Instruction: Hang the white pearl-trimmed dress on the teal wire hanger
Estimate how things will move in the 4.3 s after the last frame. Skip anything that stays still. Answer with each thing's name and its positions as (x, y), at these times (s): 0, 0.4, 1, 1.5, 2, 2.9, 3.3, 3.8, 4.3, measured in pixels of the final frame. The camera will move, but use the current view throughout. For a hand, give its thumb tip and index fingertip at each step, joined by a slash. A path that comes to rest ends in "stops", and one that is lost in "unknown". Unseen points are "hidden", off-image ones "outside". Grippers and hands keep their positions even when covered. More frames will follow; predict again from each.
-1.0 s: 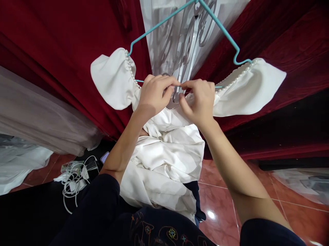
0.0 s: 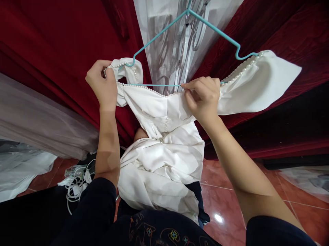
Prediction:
white pearl-trimmed dress: (167, 138) (169, 137) (168, 137) (165, 138) (164, 141) (163, 143) (164, 145) (165, 144) (167, 139)
teal wire hanger: (186, 53) (184, 54) (186, 52) (187, 54) (187, 53) (194, 53) (189, 55) (195, 54) (185, 53)
left hand: (107, 54)/(113, 66) (128, 85)/(127, 91) (135, 89)/(143, 85) (133, 85)/(142, 87) (138, 88)/(145, 88) (115, 50)/(110, 43) (100, 39)/(101, 50) (162, 62)/(166, 59) (171, 87)/(182, 90)
right hand: (187, 90)/(182, 90) (189, 90)/(181, 89) (219, 75)/(229, 59) (229, 78)/(219, 78) (209, 89)/(199, 80) (209, 93)/(200, 86) (208, 96)/(197, 89) (209, 93)/(198, 89) (231, 86)/(228, 79)

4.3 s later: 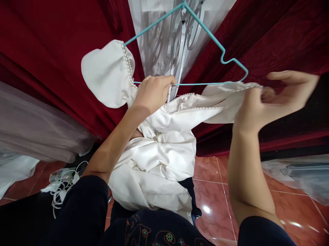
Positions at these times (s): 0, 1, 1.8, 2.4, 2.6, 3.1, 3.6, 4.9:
white pearl-trimmed dress: (162, 139) hidden (158, 141) (158, 138) (160, 139) (159, 142) (160, 140) (158, 149)
left hand: (166, 86)/(176, 89) (166, 88)/(175, 93) (168, 87)/(176, 93) (99, 64)/(106, 45) (85, 67)/(92, 68) (132, 83)/(141, 81) (146, 88)/(154, 85) (131, 104)/(136, 103)

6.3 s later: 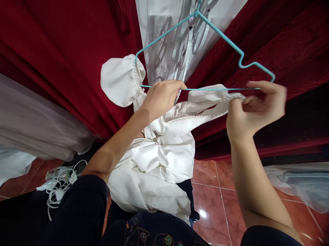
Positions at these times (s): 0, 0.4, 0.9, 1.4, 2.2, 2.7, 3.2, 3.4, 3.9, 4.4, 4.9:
teal wire hanger: (193, 58) (189, 60) (185, 60) (188, 59) (187, 57) (190, 57) (188, 57) (190, 57) (187, 58) (189, 57) (186, 57)
left hand: (171, 91)/(184, 93) (167, 93)/(181, 94) (165, 91)/(177, 94) (167, 92)/(179, 95) (168, 90)/(181, 91) (157, 83)/(171, 76) (111, 49)/(111, 59) (115, 62)/(108, 70) (145, 87)/(151, 85) (150, 90)/(156, 91) (147, 88)/(151, 88)
right hand: (237, 97)/(247, 86) (277, 49)/(294, 46) (256, 69)/(267, 64) unknown

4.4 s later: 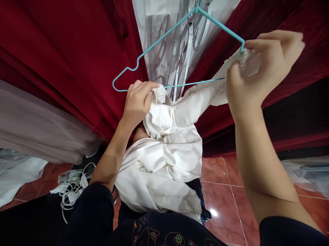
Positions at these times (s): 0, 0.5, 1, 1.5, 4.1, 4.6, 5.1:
white pearl-trimmed dress: (167, 140) (165, 140) (166, 147) (166, 147) (169, 138) (170, 142) (173, 144)
left hand: (153, 90)/(158, 90) (149, 88)/(153, 88) (151, 90)/(156, 91) (123, 91)/(118, 96) (162, 92)/(174, 96) (165, 93)/(175, 95) (175, 97)/(182, 95)
right hand: (235, 65)/(243, 46) (261, 79)/(251, 70) (205, 88)/(194, 86) (207, 90)/(198, 86) (260, 33)/(286, 23) (175, 100)/(173, 91) (184, 101)/(179, 95)

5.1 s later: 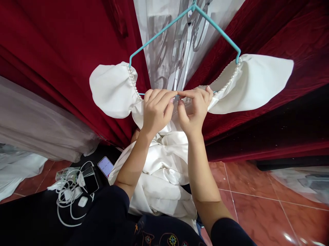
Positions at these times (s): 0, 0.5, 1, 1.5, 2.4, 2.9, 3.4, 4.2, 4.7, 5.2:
white pearl-trimmed dress: (169, 147) (166, 146) (161, 148) (162, 146) (165, 144) (166, 146) (164, 145) (162, 152) (163, 147) (169, 148)
teal wire hanger: (188, 58) (185, 56) (188, 58) (190, 60) (185, 55) (176, 58) (181, 58) (193, 61) (196, 60) (197, 57)
left hand: (172, 98)/(180, 97) (150, 94)/(159, 84) (148, 93)/(156, 87) (138, 87)/(128, 62) (143, 87)/(146, 89) (137, 84)/(142, 91) (140, 84)/(142, 91) (133, 97)/(133, 92) (111, 59)/(110, 52) (174, 82)/(186, 83)
right hand: (182, 103)/(177, 97) (180, 101)/(175, 95) (199, 102)/(185, 86) (208, 96)/(195, 101) (202, 93)/(190, 93) (221, 81)/(235, 73) (263, 87)/(257, 93) (204, 95)/(202, 95) (210, 90)/(205, 94) (210, 90)/(204, 94)

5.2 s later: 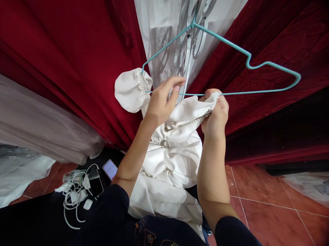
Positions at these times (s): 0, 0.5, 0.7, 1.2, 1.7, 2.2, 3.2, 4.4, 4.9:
white pearl-trimmed dress: (172, 150) (173, 148) (173, 145) (171, 146) (171, 145) (169, 149) (166, 147) (172, 147) (170, 149)
teal wire hanger: (196, 65) (189, 65) (185, 65) (187, 65) (186, 65) (188, 65) (193, 65) (188, 65) (192, 64)
left hand: (176, 88)/(187, 88) (180, 98)/(191, 99) (176, 99)/(186, 100) (174, 99)/(184, 100) (176, 99)/(187, 100) (178, 98)/(187, 100) (103, 79)/(109, 73) (158, 105)/(168, 96) (157, 104)/(163, 106)
right hand: (210, 94)/(206, 98) (253, 105)/(256, 108) (279, 84)/(285, 89) (273, 81)/(276, 77) (263, 62)/(273, 60) (180, 108)/(179, 107) (216, 93)/(200, 100) (227, 81)/(252, 56) (287, 57)/(280, 61)

